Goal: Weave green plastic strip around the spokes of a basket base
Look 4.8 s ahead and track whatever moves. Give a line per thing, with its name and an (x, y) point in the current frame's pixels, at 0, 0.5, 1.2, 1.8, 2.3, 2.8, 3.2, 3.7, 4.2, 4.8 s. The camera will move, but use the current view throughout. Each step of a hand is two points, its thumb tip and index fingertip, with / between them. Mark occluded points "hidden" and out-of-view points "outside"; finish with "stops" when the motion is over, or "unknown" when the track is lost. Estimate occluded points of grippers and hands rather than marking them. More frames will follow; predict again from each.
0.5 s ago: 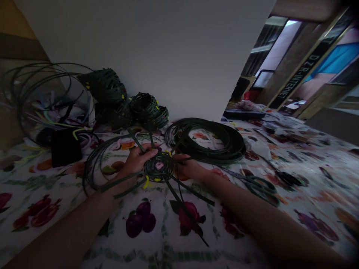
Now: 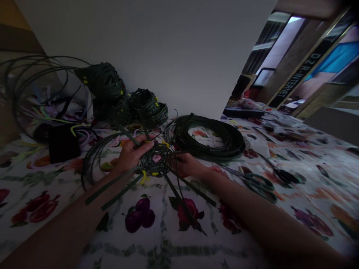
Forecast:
woven green basket base with spokes: (156, 160) (158, 162) (158, 164) (161, 168) (162, 171) stops
thin green plastic weaving strip: (177, 176) (178, 173) (177, 172) (179, 153) (175, 145) stops
left hand: (154, 142)/(155, 139) (156, 144)/(156, 139) (158, 145)/(158, 141) (163, 149)/(162, 147) (166, 152)/(163, 149) (164, 154)/(162, 152) (164, 158)/(162, 152) (155, 143)/(158, 149) (160, 147)/(157, 149) (164, 156)/(160, 148)
right hand: (169, 161)/(172, 167) (170, 161)/(170, 164) (172, 160)/(172, 162) (183, 148)/(181, 134) (179, 150)/(175, 144) stops

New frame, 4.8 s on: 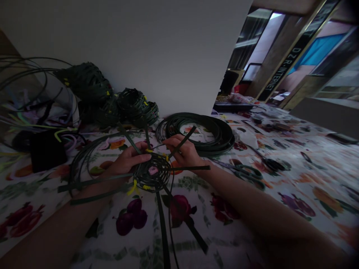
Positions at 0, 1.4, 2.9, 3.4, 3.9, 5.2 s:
woven green basket base with spokes: (153, 171) (151, 168) (164, 149) (164, 160) (166, 158) (167, 174)
thin green plastic weaving strip: (164, 144) (163, 153) (144, 144) (144, 156) (145, 157) (145, 170)
right hand: (169, 148)/(163, 144) (163, 150)/(167, 152) (168, 139)/(168, 137) (163, 154)/(162, 149) (164, 151)/(164, 149) (163, 167)/(165, 170)

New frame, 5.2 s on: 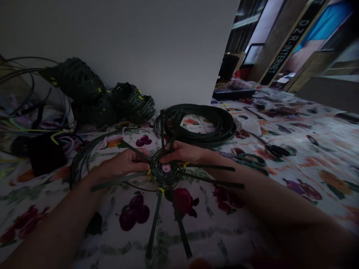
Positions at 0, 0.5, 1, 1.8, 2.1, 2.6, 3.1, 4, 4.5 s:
woven green basket base with spokes: (166, 169) (166, 167) (165, 169) (165, 173) (165, 173) (160, 169) (158, 169) (158, 172) (156, 172)
thin green plastic weaving strip: (143, 166) (147, 164) (152, 160) (156, 158) (156, 158) (155, 151) (166, 133) (164, 149) (166, 150)
left hand: (153, 167)/(151, 166) (155, 166)/(155, 160) (156, 162)/(153, 161) (157, 161)/(153, 165) (156, 161)/(152, 165) (152, 156)/(150, 160) (151, 156)/(147, 160) stops
right hand: (161, 162)/(164, 164) (161, 162)/(167, 163) (161, 164)/(163, 163) (161, 168)/(164, 169) (160, 169)/(163, 169) (159, 156)/(159, 158) (170, 127)/(166, 124) (165, 150)/(165, 152) (168, 150)/(166, 154)

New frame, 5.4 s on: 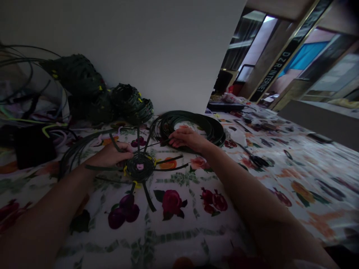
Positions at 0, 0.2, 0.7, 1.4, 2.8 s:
woven green basket base with spokes: (140, 167) (135, 167) (132, 174) (122, 180) (122, 180)
thin green plastic weaving strip: (167, 141) (165, 140) (168, 140) (165, 141) (160, 143)
loose coil of thin green strips: (76, 147) (76, 147) (76, 147) (77, 144) (107, 131)
left hand: (135, 155)/(131, 158) (133, 155)/(128, 159) (134, 160)/(131, 160) (81, 139)/(78, 142) (137, 135)/(142, 137)
right hand: (172, 136)/(170, 138) (169, 139)/(168, 139) (168, 136)/(172, 138) (167, 135)/(169, 136) (162, 138)/(164, 142)

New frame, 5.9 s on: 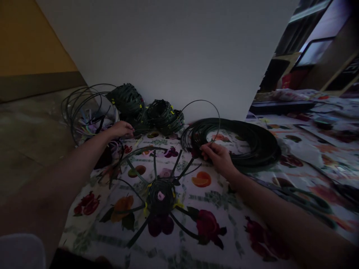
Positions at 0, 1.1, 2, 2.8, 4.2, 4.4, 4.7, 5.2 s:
thin green plastic weaving strip: (206, 152) (206, 150) (207, 148) (198, 156) (183, 140) (183, 140) (183, 144) (184, 144)
loose coil of thin green strips: (126, 155) (135, 156) (140, 142) (138, 145) (129, 147) (131, 146) (131, 146) (128, 146)
left hand: (134, 133)/(134, 133) (147, 155)/(146, 154) (143, 143)/(143, 144) (183, 172)/(183, 173) (133, 149)/(134, 147) (135, 149)/(134, 148) (135, 150)/(133, 149) (133, 145)/(132, 144)
right hand: (202, 146)/(202, 150) (205, 144)/(202, 149) (205, 145)/(201, 146) (198, 151)/(197, 157) (181, 139)/(182, 144) stops

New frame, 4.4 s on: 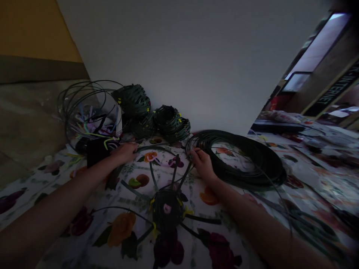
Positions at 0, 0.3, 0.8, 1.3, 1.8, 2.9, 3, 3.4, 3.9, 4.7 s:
thin green plastic weaving strip: (192, 152) (191, 155) (192, 155) (193, 154) (194, 154) (196, 152) (196, 152) (196, 151) (203, 139) (179, 144)
loose coil of thin green strips: (132, 151) (133, 151) (130, 151) (129, 152) (132, 151) (140, 152) (140, 152) (139, 153) (133, 154) (121, 153)
left hand: (136, 155)/(136, 154) (136, 156)/(135, 155) (136, 151)/(134, 150) (142, 148)/(140, 147) (143, 146)/(141, 144) (149, 153)/(146, 151) (149, 152)/(146, 151) (148, 149)/(145, 148) (138, 151)/(137, 148) (125, 146)/(123, 144)
right hand: (190, 150)/(189, 156) (190, 153)/(188, 157) (191, 152)/(189, 158) (191, 152)/(190, 158) (192, 150)/(190, 157) (194, 149)/(192, 156) (194, 149)/(193, 156) (195, 148)/(193, 155) (200, 139)/(207, 151) (176, 147)/(177, 147)

